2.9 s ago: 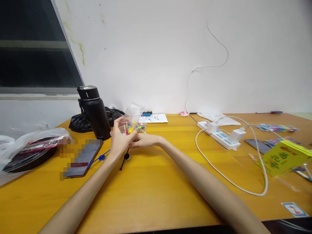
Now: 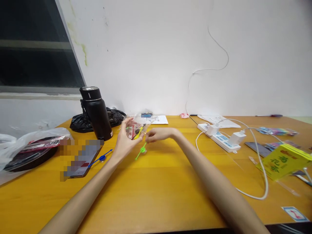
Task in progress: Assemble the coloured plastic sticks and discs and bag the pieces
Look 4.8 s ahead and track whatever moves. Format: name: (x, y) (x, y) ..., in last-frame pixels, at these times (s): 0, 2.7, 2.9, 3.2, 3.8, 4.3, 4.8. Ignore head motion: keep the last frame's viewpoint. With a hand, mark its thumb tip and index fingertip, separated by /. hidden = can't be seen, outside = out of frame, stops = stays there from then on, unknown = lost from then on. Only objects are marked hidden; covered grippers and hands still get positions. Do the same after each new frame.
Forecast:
clear plastic bag of coloured pieces: (138, 127) hidden (145, 141) (146, 136) (142, 136) stops
green plastic stick with disc: (143, 150) hidden (141, 142) (139, 139) (137, 139) stops
blue plastic stick with disc: (102, 158) (102, 155) (124, 126) (161, 111) (145, 130) (142, 130) (141, 136)
right hand: (148, 141)/(151, 143) (116, 146)/(113, 149) (132, 121)/(130, 123) (169, 106)/(170, 108) (152, 125)/(149, 126) (149, 124)/(147, 126) (144, 121)/(147, 128)

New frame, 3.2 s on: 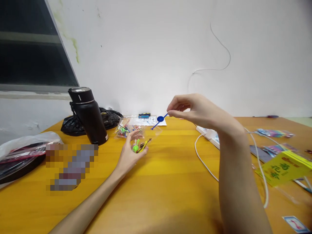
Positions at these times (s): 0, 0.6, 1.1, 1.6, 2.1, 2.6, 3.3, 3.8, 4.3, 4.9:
clear plastic bag of coloured pieces: (143, 142) (139, 141) (138, 141) (137, 141) (141, 143) (152, 153) (146, 145) (149, 155) (151, 158) (148, 158)
blue plastic stick with disc: (160, 119) (142, 137) (138, 137) (137, 142) (141, 138) (149, 147) (144, 146) (147, 152) (149, 158) (146, 160)
left hand: (147, 147)/(140, 131) (146, 145)/(139, 131) (147, 145)/(140, 131) (146, 144)/(138, 130) (145, 141)/(139, 130) (153, 159)/(152, 140) (154, 154)/(147, 139) (154, 156)/(150, 144) (150, 148)/(150, 139) (146, 142)/(146, 139)
right hand: (169, 113)/(170, 115) (149, 131)/(146, 132) (147, 130)/(145, 132) (141, 127)/(144, 135) (149, 130)/(146, 131) (158, 133)/(155, 136) (154, 141)/(154, 139) (154, 143)/(154, 144) (156, 142)/(156, 144) (157, 141)/(156, 143)

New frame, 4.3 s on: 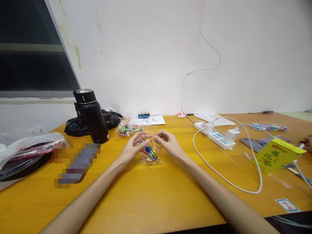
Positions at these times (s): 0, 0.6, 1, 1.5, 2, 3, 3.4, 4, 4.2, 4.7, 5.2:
clear plastic bag of coloured pieces: (151, 151) (148, 151) (148, 151) (148, 151) (150, 152) (150, 151) (151, 147) (147, 141) (145, 136) (147, 134) (158, 124)
blue plastic stick with disc: (148, 150) (146, 152) (146, 152) (146, 152) (148, 153) (148, 151) (150, 149) (148, 141) (145, 137) (147, 134) (157, 124)
left hand: (149, 141)/(149, 134) (145, 136)/(146, 135) (145, 137)/(145, 135) (144, 135)/(144, 134) (146, 138)/(146, 135) (146, 138)/(146, 134) (149, 144)/(150, 138) (150, 146)/(149, 137) (147, 141)/(145, 135) (148, 142)/(147, 136) (139, 134)/(143, 137)
right hand: (154, 136)/(155, 139) (155, 135)/(155, 138) (158, 131)/(155, 134) (156, 134)/(155, 134) (155, 135)/(155, 135) (155, 135)/(154, 134) (158, 134)/(157, 132) (154, 136)/(153, 131) (150, 144)/(150, 135) (151, 141)/(151, 135) (162, 129)/(162, 127)

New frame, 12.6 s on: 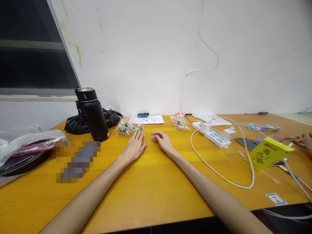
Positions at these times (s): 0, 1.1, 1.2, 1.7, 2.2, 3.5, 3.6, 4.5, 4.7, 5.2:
clear plastic bag of coloured pieces: (137, 129) (153, 138) (154, 137) (151, 133) (148, 135) (146, 132) (141, 130) (145, 132) stops
red plastic stick with disc: hidden hidden hidden (152, 133) (149, 134) (158, 127) (163, 123) (154, 142) stops
white plastic stick with disc: hidden hidden hidden hidden hidden (163, 132) (167, 128) (158, 147) stops
left hand: (145, 143)/(144, 134) (149, 143)/(146, 135) (149, 141)/(146, 134) (144, 132)/(140, 123) (142, 131)/(139, 122) (137, 128)/(136, 124) (134, 127)/(132, 123) (136, 128)/(136, 123) (136, 128)/(137, 123) (139, 129)/(140, 124)
right hand: (155, 137)/(151, 135) (163, 130)/(163, 127) (163, 128)/(164, 125) (165, 128)/(166, 128) (161, 131)/(160, 128) (164, 128)/(161, 127) (169, 124)/(167, 123) (158, 140)/(156, 141) (161, 136)/(158, 138) (158, 134)/(155, 131)

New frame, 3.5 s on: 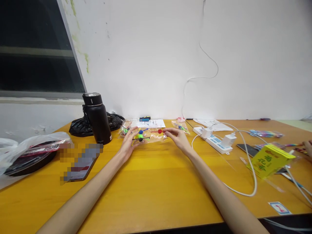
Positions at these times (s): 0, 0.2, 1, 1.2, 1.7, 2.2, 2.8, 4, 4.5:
clear plastic bag of coloured pieces: (148, 135) (143, 133) (147, 135) (147, 135) (148, 137) (150, 139) (152, 141) (151, 138) (148, 138)
red plastic stick with disc: (160, 131) (165, 127) (155, 146) stops
white plastic stick with disc: (164, 136) (169, 132) (160, 151) stops
left hand: (139, 132)/(138, 127) (136, 130)/(134, 126) (138, 131)/(138, 126) (138, 132)/(139, 126) (141, 133)/(142, 127) (144, 134)/(146, 129) (146, 135)/(149, 130) (144, 133)/(146, 129) (139, 131)/(141, 127)
right hand: (165, 132)/(163, 131) (171, 128)/(168, 127) (159, 144)/(157, 145) (163, 140)/(160, 141) (160, 138)/(157, 134) (156, 144)/(154, 136) (155, 147)/(152, 140) (159, 137)/(157, 137) (162, 134)/(160, 133)

